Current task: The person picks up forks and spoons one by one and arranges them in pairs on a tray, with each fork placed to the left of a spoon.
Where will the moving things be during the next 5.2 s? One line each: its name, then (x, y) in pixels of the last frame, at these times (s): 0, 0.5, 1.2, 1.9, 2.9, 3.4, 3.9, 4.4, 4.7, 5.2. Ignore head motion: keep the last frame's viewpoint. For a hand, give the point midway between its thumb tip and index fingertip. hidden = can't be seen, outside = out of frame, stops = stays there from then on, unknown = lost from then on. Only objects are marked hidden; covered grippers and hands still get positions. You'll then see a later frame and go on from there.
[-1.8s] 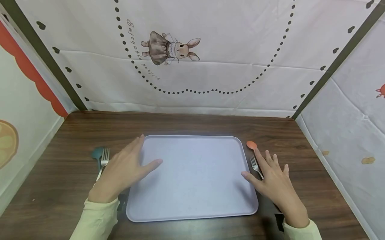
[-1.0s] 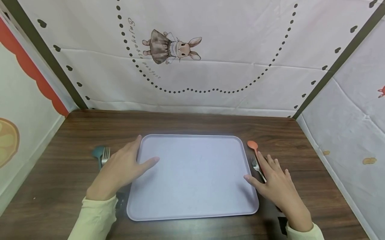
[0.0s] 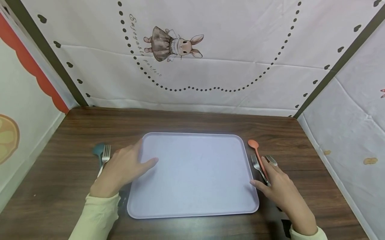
fork with light blue handle: (265, 179) (265, 179) (265, 179) (265, 179) (265, 179) (265, 179) (264, 178) (262, 176) (260, 174) (255, 174)
left hand: (144, 146) (142, 148) (140, 150) (134, 158) (130, 161) stops
right hand: (248, 168) (250, 171) (252, 175) (253, 179) (260, 184) (260, 185) (259, 183) (257, 182) (254, 181) (250, 180)

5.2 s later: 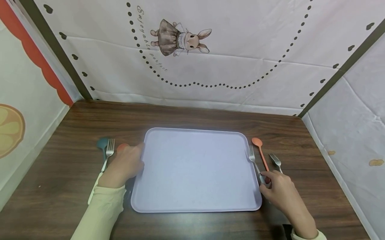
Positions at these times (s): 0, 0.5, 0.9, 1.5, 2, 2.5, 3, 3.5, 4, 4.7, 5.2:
fork with light blue handle: (259, 173) (255, 172) (251, 171) (249, 170) (245, 170) (242, 169) (238, 170) stops
right hand: (253, 178) (249, 177) (247, 176) (244, 176) (240, 176) (236, 176) (230, 176) (229, 175) (230, 171) (241, 168) (245, 169)

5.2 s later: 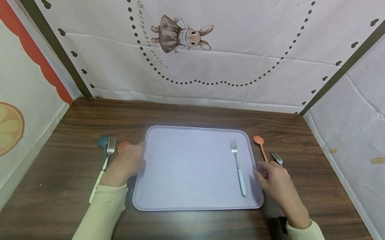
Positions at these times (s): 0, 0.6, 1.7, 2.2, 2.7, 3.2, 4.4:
right hand: (247, 168) (254, 167) (256, 167) (257, 168) (260, 168) (261, 171) (256, 175)

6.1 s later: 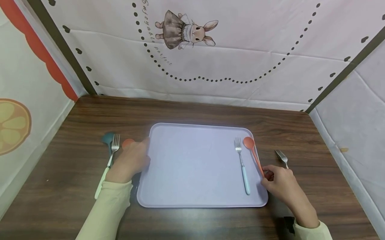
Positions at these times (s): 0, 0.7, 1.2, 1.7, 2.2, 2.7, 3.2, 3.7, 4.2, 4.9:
right hand: (255, 173) (251, 172) (248, 173) (247, 173) (249, 171) (253, 170) (258, 169) (263, 171) (267, 173) (277, 176)

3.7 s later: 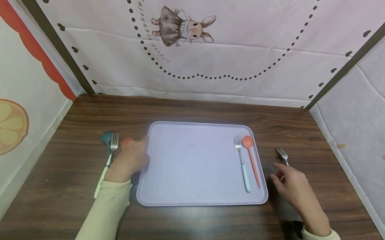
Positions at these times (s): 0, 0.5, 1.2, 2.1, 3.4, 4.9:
fork with pale green handle: (292, 175) (292, 175) (292, 175) (292, 175) (290, 176) (283, 168)
right hand: (263, 169) (267, 171) (277, 174) (281, 177) (282, 179) (277, 172)

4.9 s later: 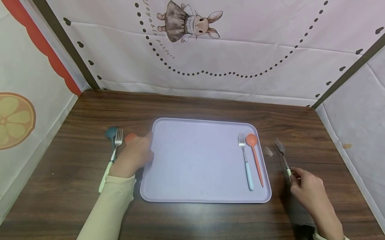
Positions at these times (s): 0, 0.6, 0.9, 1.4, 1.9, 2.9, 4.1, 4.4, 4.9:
fork with pale green handle: (288, 167) (281, 167) (279, 167) (275, 166) (271, 166) (265, 165) (256, 166) (253, 165) (246, 163)
right hand: (281, 171) (275, 170) (272, 170) (268, 170) (265, 170) (260, 170) (250, 171) (247, 170) (241, 168)

